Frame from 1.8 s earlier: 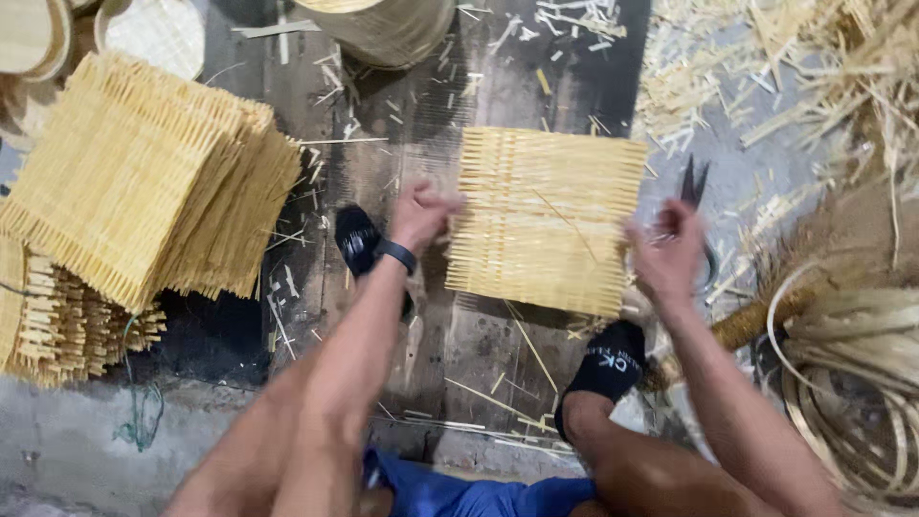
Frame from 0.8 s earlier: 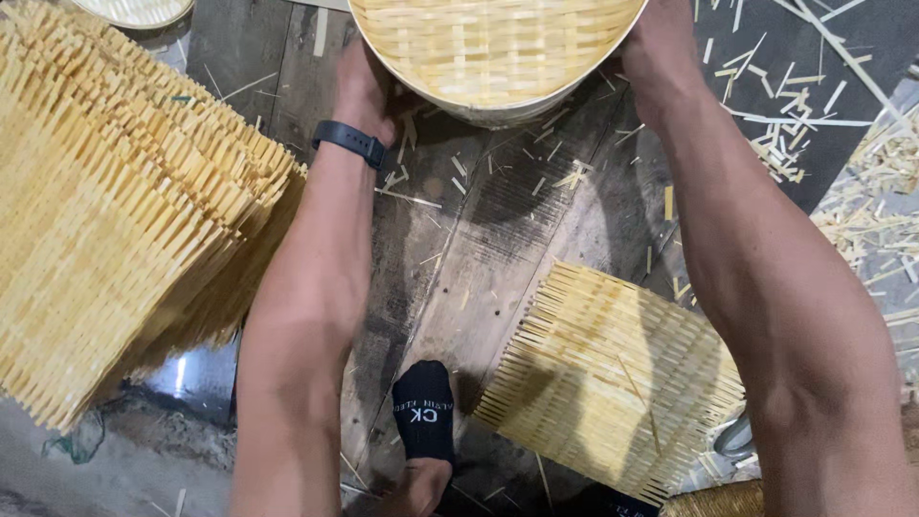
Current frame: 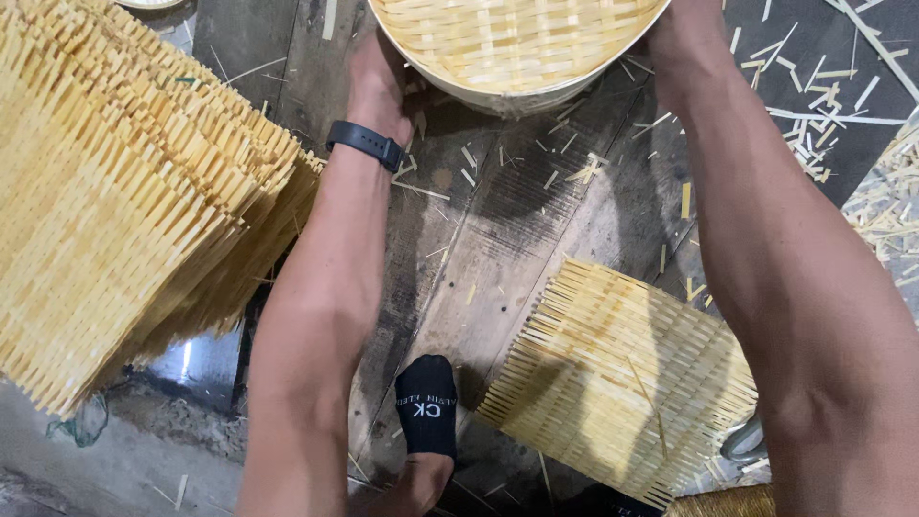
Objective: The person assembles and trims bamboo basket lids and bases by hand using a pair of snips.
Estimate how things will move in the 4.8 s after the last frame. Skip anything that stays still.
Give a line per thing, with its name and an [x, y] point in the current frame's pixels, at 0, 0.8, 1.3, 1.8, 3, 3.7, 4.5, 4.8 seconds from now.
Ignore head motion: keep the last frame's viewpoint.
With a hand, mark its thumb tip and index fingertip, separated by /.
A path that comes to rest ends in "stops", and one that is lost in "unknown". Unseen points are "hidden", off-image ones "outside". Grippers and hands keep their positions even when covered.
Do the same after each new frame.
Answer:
woven bamboo mat (tray blank): [620, 382] [620, 382] [667, 380] [703, 382] [681, 399] stops
thin bamboo hoop: hidden hidden hidden hidden outside outside [662, 381] [665, 374]
tall stack of round bamboo trays: [517, 43] [593, 116] stops
left hand: [396, 18]/[423, 24] [440, 111]/[429, 107] [573, 332]/[562, 316] [615, 389]/[648, 332] outside [750, 513]/outside [575, 333]/[573, 319] [575, 331]/[566, 313]
right hand: outside [848, 310]/[854, 300] [721, 399]/[724, 379] [735, 395]/[744, 383] outside outside [751, 425]/[765, 416] [752, 424]/[765, 410]

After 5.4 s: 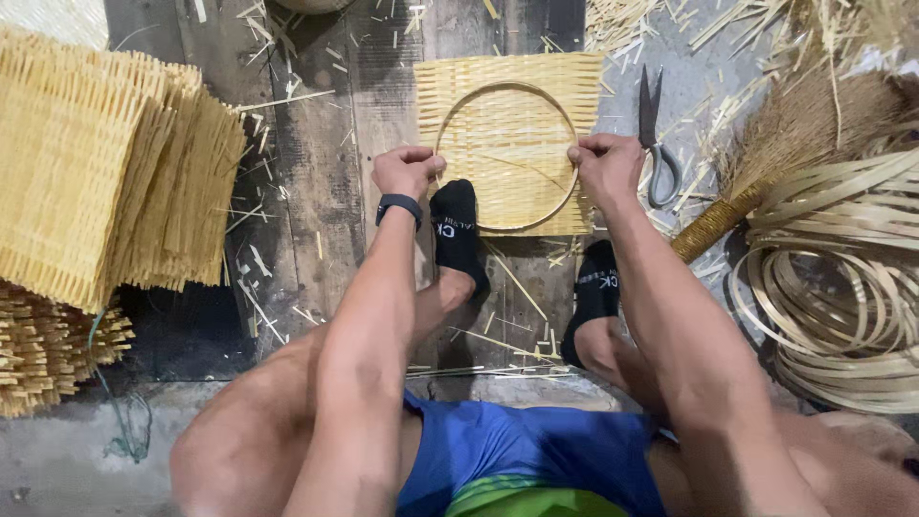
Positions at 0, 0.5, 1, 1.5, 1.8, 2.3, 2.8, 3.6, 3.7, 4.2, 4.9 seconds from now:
woven bamboo mat (tray blank): [507, 145] [507, 145] [514, 127] [500, 132] [503, 143] [508, 157] [494, 152] [506, 161] [496, 158] [507, 172] [511, 161]
thin bamboo hoop: [505, 157] [504, 160] [513, 142] [501, 136] [503, 145] [508, 160] [494, 154] [506, 164] [496, 160] [503, 175] [508, 162]
large metal snips: [650, 141] [650, 141] [650, 141] [650, 141] [650, 141] [650, 141] [650, 141] [650, 141] [650, 141] [634, 159] [651, 148]
left hand: [439, 160]/[429, 152] [437, 161]/[429, 155] [499, 74]/[501, 66] [492, 72]/[493, 76] [493, 70]/[488, 84] [496, 80]/[484, 99] [420, 113]/[415, 117] [453, 119]/[427, 104] [477, 116]/[445, 75] [474, 236]/[491, 208] [529, 186]/[525, 118]
right hand: [575, 149]/[581, 141] [570, 147]/[576, 141] [468, 213]/[464, 170] [506, 83]/[502, 63] [512, 70]/[512, 77] [537, 78]/[544, 110] [441, 95]/[468, 98] [524, 62]/[537, 42] [608, 87]/[623, 66] [629, 200]/[649, 186] [626, 187]/[631, 193]

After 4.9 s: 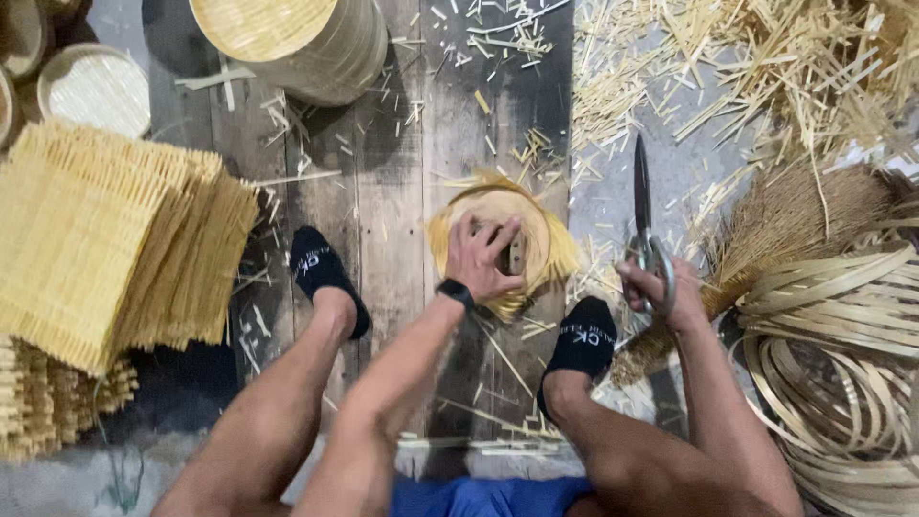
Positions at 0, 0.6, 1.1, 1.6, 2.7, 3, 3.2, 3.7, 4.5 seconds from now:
large metal snips: [645, 233] [581, 254] [599, 249] [587, 230] [591, 229] [585, 231] [570, 231] stops
round wooden mold with block handle: [500, 241] [488, 239] [507, 240] [514, 244] [512, 251] [509, 254] [511, 258] [499, 255] [498, 257]
left hand: [519, 266]/[512, 204] [508, 267]/[485, 218] [531, 260]/[480, 206] [522, 271]/[505, 205] [517, 288]/[518, 215] [498, 295]/[529, 228] [491, 286]/[536, 235] [525, 277]/[524, 225] [512, 299]/[533, 270]
right hand: [618, 271]/[627, 274] [560, 284]/[580, 289] [602, 266]/[627, 256] [595, 244]/[623, 232] [597, 245]/[623, 227] [593, 242]/[620, 229] [584, 244]/[611, 223] [583, 244]/[606, 234] [582, 238]/[603, 218]

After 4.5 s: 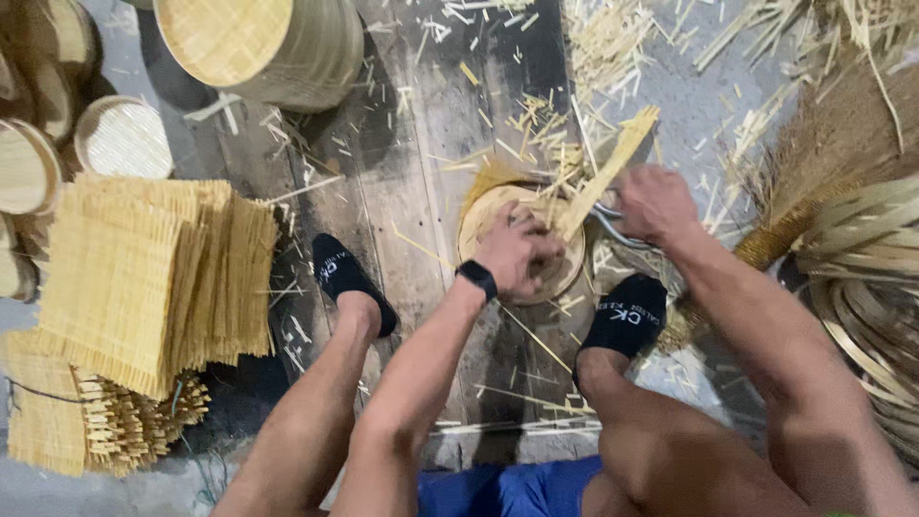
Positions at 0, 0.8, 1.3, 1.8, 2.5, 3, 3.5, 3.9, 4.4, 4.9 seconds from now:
woven bamboo mat (tray blank): [523, 241] [528, 239] [519, 243] [529, 241] [536, 246] [533, 252] [524, 232] [531, 237] [512, 221] [471, 221]
thin bamboo hoop: [523, 241] [528, 239] [519, 243] [529, 241] [536, 246] [533, 252] [524, 232] [531, 237] [512, 221] [471, 221]
large metal snips: [596, 205] [580, 190] [606, 200] [698, 183] stops
round wooden mold with block handle: [523, 243] [531, 239] [521, 243] [529, 244] [534, 252] [533, 257] [522, 234] [536, 238] [569, 234] [637, 244]
left hand: [542, 285]/[560, 252] [539, 268]/[542, 206] [516, 277]/[550, 227] [524, 227]/[500, 177] [528, 184]/[519, 181] [477, 244]/[469, 241] [506, 284]/[509, 274] [490, 264]/[486, 249] [462, 206]/[462, 200] [402, 192]/[404, 187]
right hand: [612, 210]/[635, 186] [610, 203]/[635, 185] [611, 203]/[634, 194] [683, 227]/[723, 208] [583, 228]/[591, 228] [589, 249]/[593, 250] [569, 259]/[568, 263] [550, 269]/[593, 200] [588, 242]/[586, 213] [679, 256]/[656, 227]

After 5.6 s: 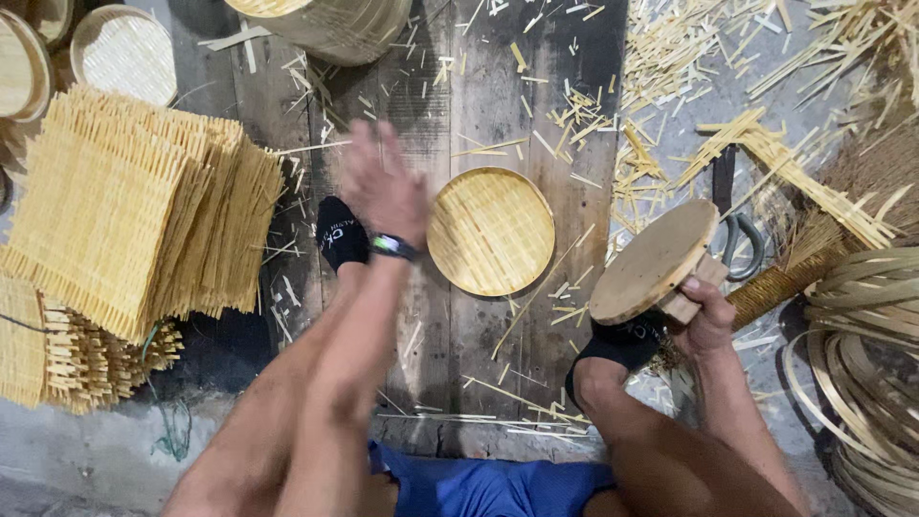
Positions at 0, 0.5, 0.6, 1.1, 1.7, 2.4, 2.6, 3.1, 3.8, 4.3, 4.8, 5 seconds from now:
woven bamboo mat (tray blank): [491, 231] [551, 154] [547, 124] outside outside outside outside outside stops
thin bamboo hoop: [491, 231] [551, 154] [547, 124] outside outside outside outside outside hidden hidden hidden hidden
round wooden mold with block handle: [656, 264] [648, 265] [644, 266] [635, 267] [600, 241] [562, 242] [550, 234] [579, 252] [510, 216] stops
square woven bamboo mat: [89, 215] [89, 215] [89, 215] [89, 215] [89, 215] [89, 215] [89, 215] [96, 227] [85, 242] [102, 222] [56, 208] outside
square woven bamboo mat: hidden hidden hidden hidden hidden hidden hidden hidden hidden hidden [131, 204] [112, 202]
left hand: [418, 168]/[379, 127] [526, 229]/[534, 202] [498, 194]/[513, 177] [267, 4]/outside [273, 5]/outside [283, 15]/outside [293, 29]/outside [193, 243]/[114, 210] [221, 280]/[163, 228] [213, 283]/[171, 236] [39, 232]/[20, 203] outside
right hand: [688, 282]/[667, 256] [682, 283]/[659, 257] [681, 283]/[661, 255] [673, 284]/[658, 262] [638, 265]/[621, 228] [603, 256]/[580, 234] [588, 243]/[567, 222] [648, 253]/[622, 237] [580, 288]/[573, 288] [584, 288]/[575, 286] stops

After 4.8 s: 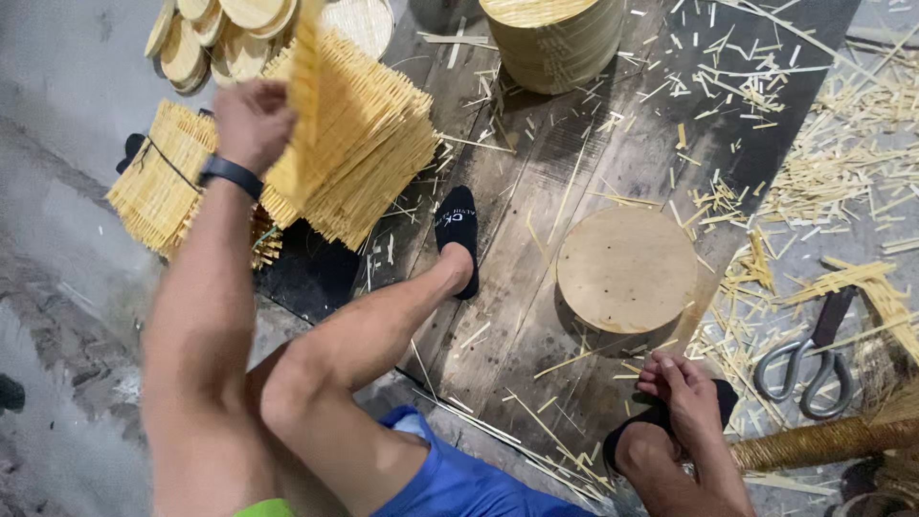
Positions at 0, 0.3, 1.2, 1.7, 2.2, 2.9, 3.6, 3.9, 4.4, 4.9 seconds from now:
square woven bamboo mat: [302, 101] [229, 81] [637, 269] [640, 269] [648, 269] [637, 289] stops
square woven bamboo mat: [352, 122] [342, 114] [349, 141] stops
thin bamboo hoop: hidden hidden hidden hidden hidden outside outside [793, 334] [732, 347] [695, 289]
left hand: [287, 111]/[286, 85] [189, 79]/[194, 73] [571, 252]/[557, 241] [577, 265]/[576, 227] [600, 335]/[649, 297] [632, 324]/[657, 274] [756, 279]/[771, 284] [680, 230]/[699, 241] [663, 227]/[639, 258] [596, 210]/[595, 239]
right hand: [667, 361]/[655, 358] [671, 361]/[657, 356] [690, 318]/[691, 310] [685, 313]/[690, 311] [784, 366]/[801, 364] outside outside outside [894, 311]/[900, 369] [866, 287]/[830, 324]

